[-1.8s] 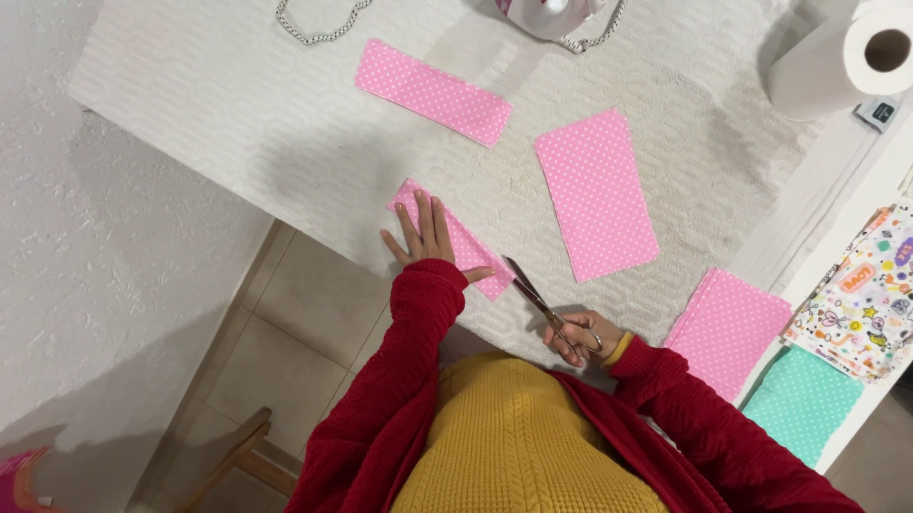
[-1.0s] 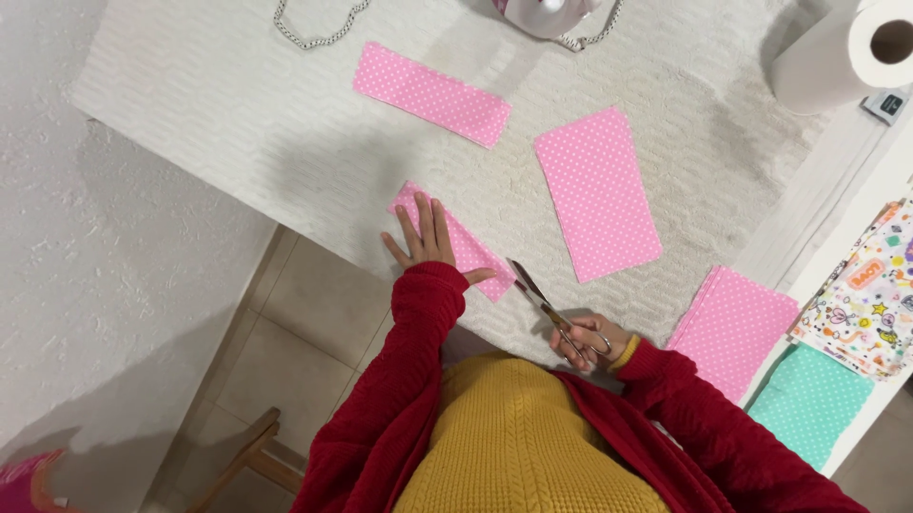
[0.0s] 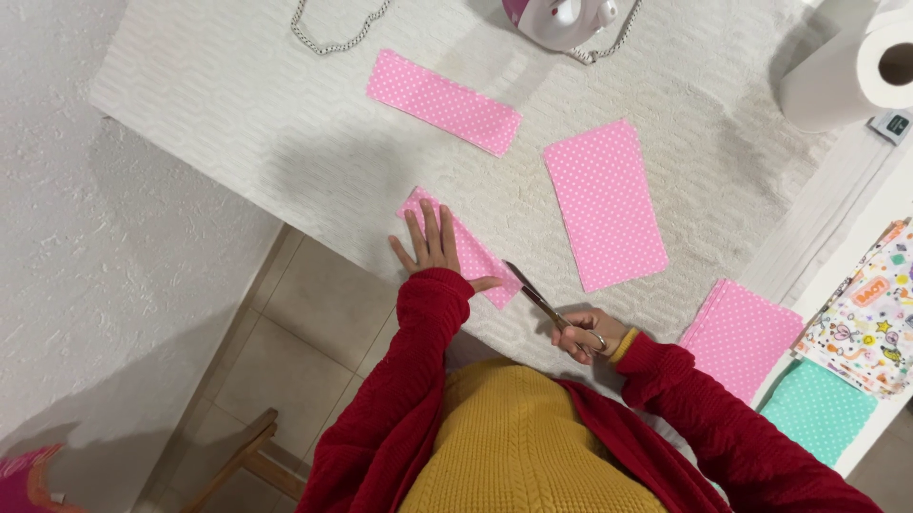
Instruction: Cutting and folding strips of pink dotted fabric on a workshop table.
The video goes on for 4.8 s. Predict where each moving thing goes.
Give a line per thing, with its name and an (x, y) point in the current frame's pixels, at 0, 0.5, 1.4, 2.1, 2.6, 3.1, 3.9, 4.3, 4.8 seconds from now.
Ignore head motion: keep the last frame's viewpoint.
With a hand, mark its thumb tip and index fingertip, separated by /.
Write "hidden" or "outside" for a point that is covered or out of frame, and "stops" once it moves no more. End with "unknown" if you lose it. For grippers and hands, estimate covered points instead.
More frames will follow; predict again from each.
metal scissors: (551, 312) (535, 300) (517, 285) (504, 267) (499, 259) (483, 242) (464, 226) (464, 220) (499, 190)
left hand: (504, 290)/(438, 207) (504, 291)/(434, 207) (505, 288)/(429, 208) (501, 289)/(432, 208) (502, 287)/(430, 207) (501, 286)/(426, 210) (502, 284)/(429, 209) (503, 284)/(430, 208) (456, 226)/(414, 192)
right hand: (567, 331)/(558, 344) (545, 320)/(540, 332) (527, 301)/(529, 315) (516, 285)/(523, 300) (508, 280)/(519, 292) (493, 257)/(506, 275) (478, 246)/(492, 259) (472, 239)/(493, 248) (521, 225)/(518, 194)

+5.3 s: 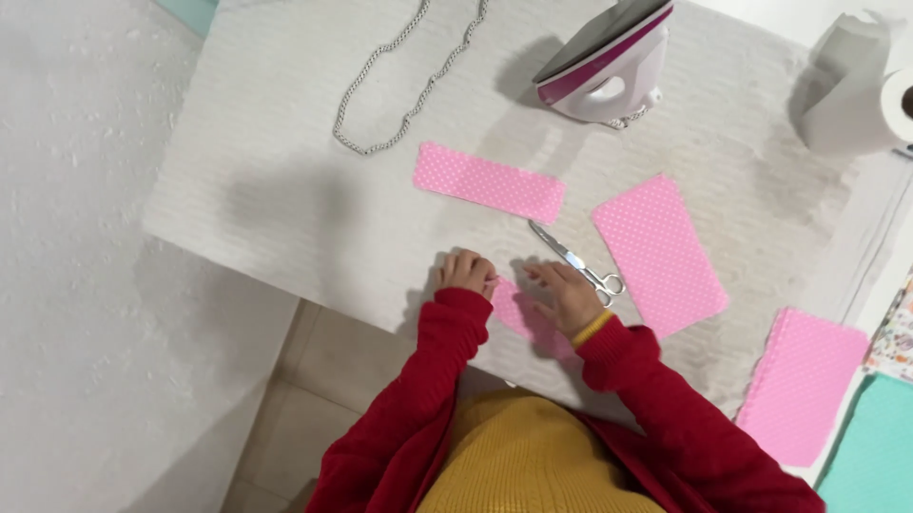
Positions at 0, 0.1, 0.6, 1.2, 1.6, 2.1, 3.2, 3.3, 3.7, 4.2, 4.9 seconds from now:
metal scissors: (576, 264) (576, 264) (560, 281) (541, 301) (574, 345) (609, 362) (677, 358) (681, 356) (720, 341) (573, 269) (510, 316)
pink dotted fabric piece: (519, 309) (511, 306) (472, 198) (475, 191) (460, 176) stops
pink dotted fabric piece: (659, 255) (659, 255) (659, 255) (659, 255) (659, 255) (659, 255) (641, 251) (649, 245) (691, 257) (482, 282) (446, 307)
left hand: (491, 284)/(487, 279) (490, 286)/(487, 279) (423, 179)/(413, 159) (465, 184)/(471, 161) (604, 292)/(622, 293) (610, 298)/(634, 295) (625, 299)/(633, 294) (622, 300)/(624, 296) (649, 257)/(652, 243) (443, 246)/(436, 218) (450, 258)/(459, 252)
right hand: (531, 306)/(527, 267) (507, 310)/(512, 264) (495, 230)/(511, 202) (547, 299)/(554, 293) (586, 358)/(595, 347) (609, 382)/(622, 368) (646, 366)/(641, 368) (650, 369)/(646, 367) (676, 337)/(678, 322) (549, 295)/(550, 284) (485, 347)/(501, 330)

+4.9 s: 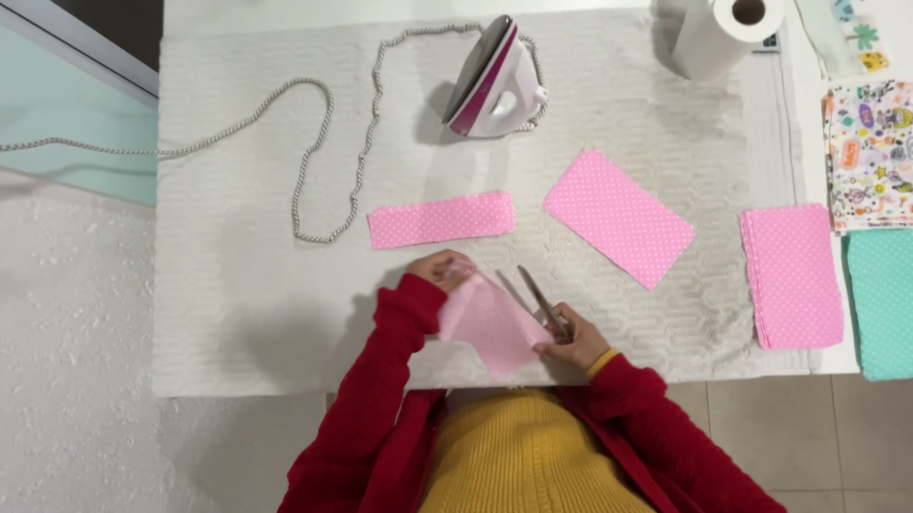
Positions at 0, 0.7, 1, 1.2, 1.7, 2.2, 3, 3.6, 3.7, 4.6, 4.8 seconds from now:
metal scissors: (546, 309) (569, 298) (557, 333) (561, 331) (559, 326) (563, 325) (637, 299) (613, 291) (612, 290) (587, 290) (586, 290)
pink dotted fabric piece: (488, 321) (498, 323) (502, 329) (502, 328) (504, 326) (511, 317) (508, 306) stops
left hand: (470, 283)/(476, 275) (444, 323)/(441, 320) (439, 339)/(442, 334) (439, 341)/(443, 337) (464, 349)/(455, 337) (528, 324)/(477, 310) (555, 308)/(472, 297) stops
right hand: (538, 348)/(545, 327) (571, 310)/(568, 302) (568, 339)/(564, 328) (570, 338)/(565, 327) (571, 337)/(569, 324) (581, 330)/(570, 319) (664, 295)/(657, 324) (634, 294)/(631, 315) (635, 294)/(633, 312) (607, 290)/(606, 311) (611, 295)/(612, 311)

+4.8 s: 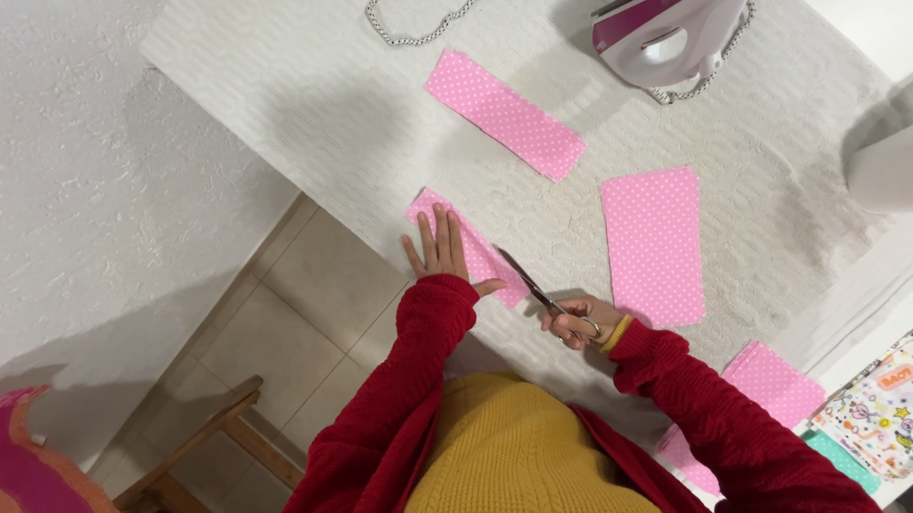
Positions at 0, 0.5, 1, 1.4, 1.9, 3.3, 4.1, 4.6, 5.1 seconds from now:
metal scissors: (544, 298) (535, 288) (527, 277) (522, 270) (511, 257) (479, 224) (484, 214) (537, 276) (577, 290)
left hand: (506, 291)/(448, 214) (509, 289)/(440, 214) (508, 288)/(442, 213) (511, 289)/(438, 215) (510, 288)/(437, 215) (509, 289)/(433, 216) (494, 288)/(434, 226) unknown
right hand: (558, 321)/(547, 332) (554, 311)/(544, 323) (541, 295)/(536, 309) (537, 286)/(536, 302) (524, 274)/(526, 289) (493, 248)/(505, 254) (490, 249)/(506, 243) (535, 296)/(541, 270) (468, 261)/(494, 222)

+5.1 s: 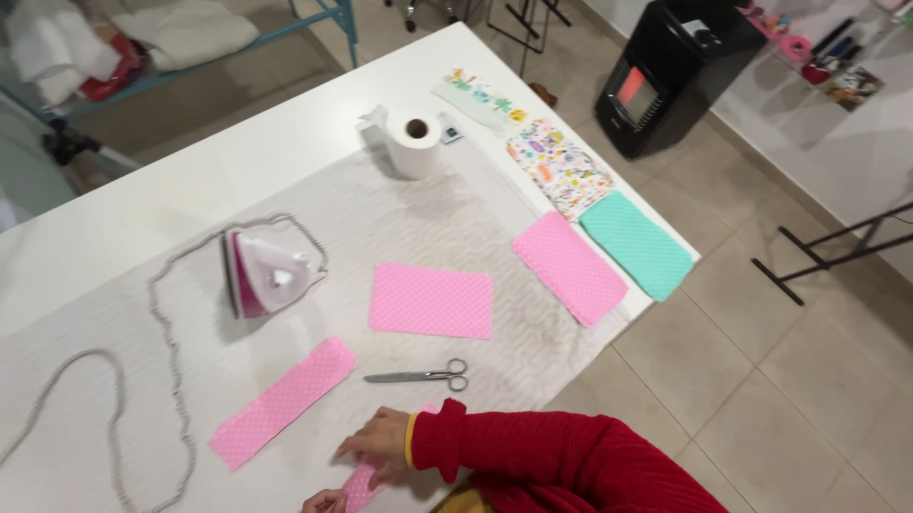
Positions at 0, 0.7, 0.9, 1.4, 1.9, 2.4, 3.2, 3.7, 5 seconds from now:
pink dotted fabric piece: (377, 470) (256, 445) (258, 441) (249, 428) stops
pink dotted fabric piece: (431, 301) (431, 301) (431, 301) (431, 301) (431, 301) (392, 315) (395, 314) (399, 313) (411, 311)
left hand: (338, 495)/(335, 496) (199, 484)/(170, 479) (204, 484)/(170, 478) (405, 361)/(411, 345) (424, 353)/(424, 339) (413, 351)/(410, 344) (413, 346)/(411, 342) (414, 334)/(414, 329) (369, 332)/(370, 326)
right hand: (371, 480)/(339, 450) (290, 398)/(283, 375) (298, 395)/(291, 367) (440, 352)/(438, 344) (440, 334)/(440, 327) (437, 337)/(439, 333) (442, 334)/(442, 332) (438, 331)/(442, 327) (454, 315)/(450, 309)

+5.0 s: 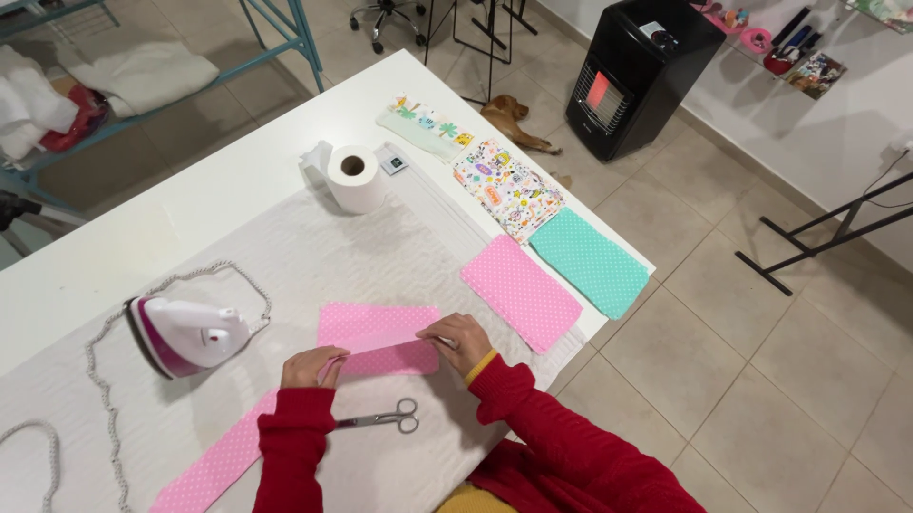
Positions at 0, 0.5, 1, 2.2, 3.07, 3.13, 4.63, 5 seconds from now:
metal scissors: (374, 419) (374, 419) (374, 419) (374, 419) (374, 419) (374, 419) (353, 431) (346, 422)
pink dotted fabric piece: (382, 339) (343, 498) outside outside outside outside hidden hidden
left hand: (342, 360)/(343, 354) (276, 492)/(265, 483) outside outside outside outside unknown
right hand: (428, 343)/(423, 336) (407, 421)/(404, 417) (372, 480)/(364, 471) outside outside outside (390, 421)/(377, 406) (387, 439)/(375, 415)

